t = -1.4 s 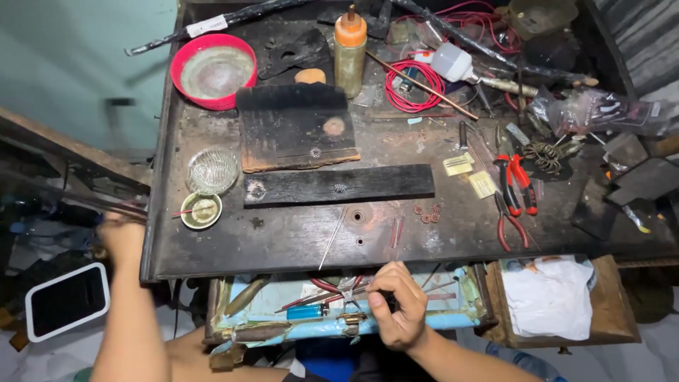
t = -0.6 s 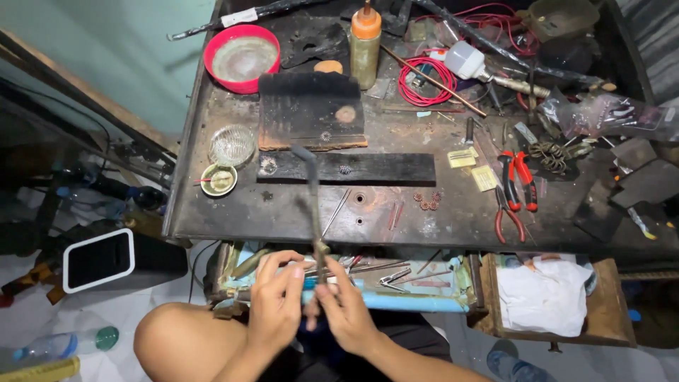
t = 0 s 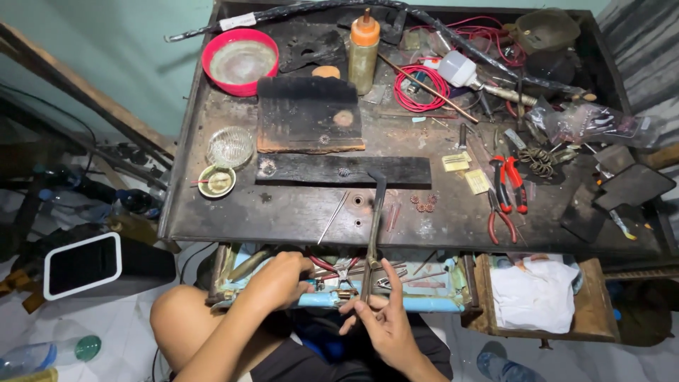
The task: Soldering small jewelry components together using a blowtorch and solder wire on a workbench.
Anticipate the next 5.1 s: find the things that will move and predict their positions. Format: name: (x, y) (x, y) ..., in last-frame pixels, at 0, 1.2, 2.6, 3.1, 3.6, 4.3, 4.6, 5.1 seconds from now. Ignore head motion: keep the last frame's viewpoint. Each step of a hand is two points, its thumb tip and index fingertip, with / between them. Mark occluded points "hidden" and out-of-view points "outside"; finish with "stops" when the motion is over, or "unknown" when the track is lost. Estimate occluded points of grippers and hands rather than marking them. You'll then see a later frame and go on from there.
metal blowtorch with bent nozzle: (371, 255) (370, 261) (305, 249) (312, 246) (314, 245) (312, 241) stops
blue lighter: (311, 284) (360, 219) (313, 285) hidden hidden hidden hidden hidden
steel tweezers: (332, 219) (332, 219) (332, 219) (352, 228) (413, 171) (384, 181) (373, 190) (369, 189)
left hand: (311, 288)/(311, 276) (353, 198)/(367, 220) (301, 266)/(300, 253) (310, 267)/(310, 259) (310, 266)/(309, 258) (308, 262)/(306, 256) stops
right hand: (358, 305)/(383, 259) (356, 319)/(381, 273) (336, 254)/(329, 226) (342, 251)/(350, 239) (408, 188)/(411, 179) (391, 192)/(392, 182) (384, 199)/(382, 191) (381, 199)/(379, 191)

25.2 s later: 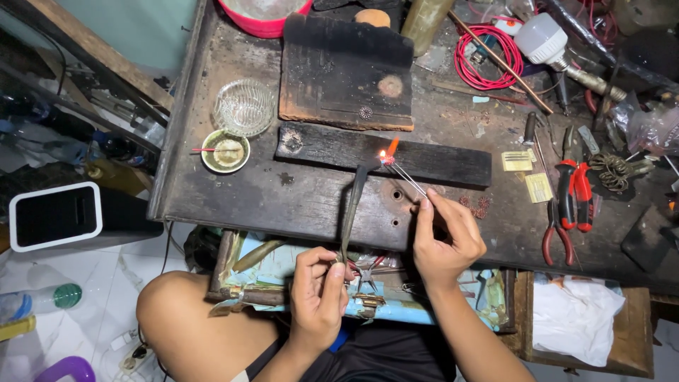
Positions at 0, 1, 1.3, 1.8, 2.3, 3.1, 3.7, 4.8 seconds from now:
steel tweezers: (415, 186) (415, 186) (417, 186) (416, 190) (414, 185) (429, 188) (395, 208) (357, 140)
left hand: (337, 269)/(336, 261) (336, 269)/(334, 260) (335, 268)/(332, 260) (336, 266)/(335, 257) (336, 263)/(335, 255) (122, 94)/(103, 84) (329, 240)/(332, 227) (351, 138)/(349, 139)
right hand: (429, 199)/(431, 191) (429, 199)/(431, 191) (431, 201)/(432, 193) (432, 203)/(432, 196) (431, 199)/(430, 193) (436, 203)/(439, 200) (401, 234)/(412, 249) (427, 246)/(424, 244)

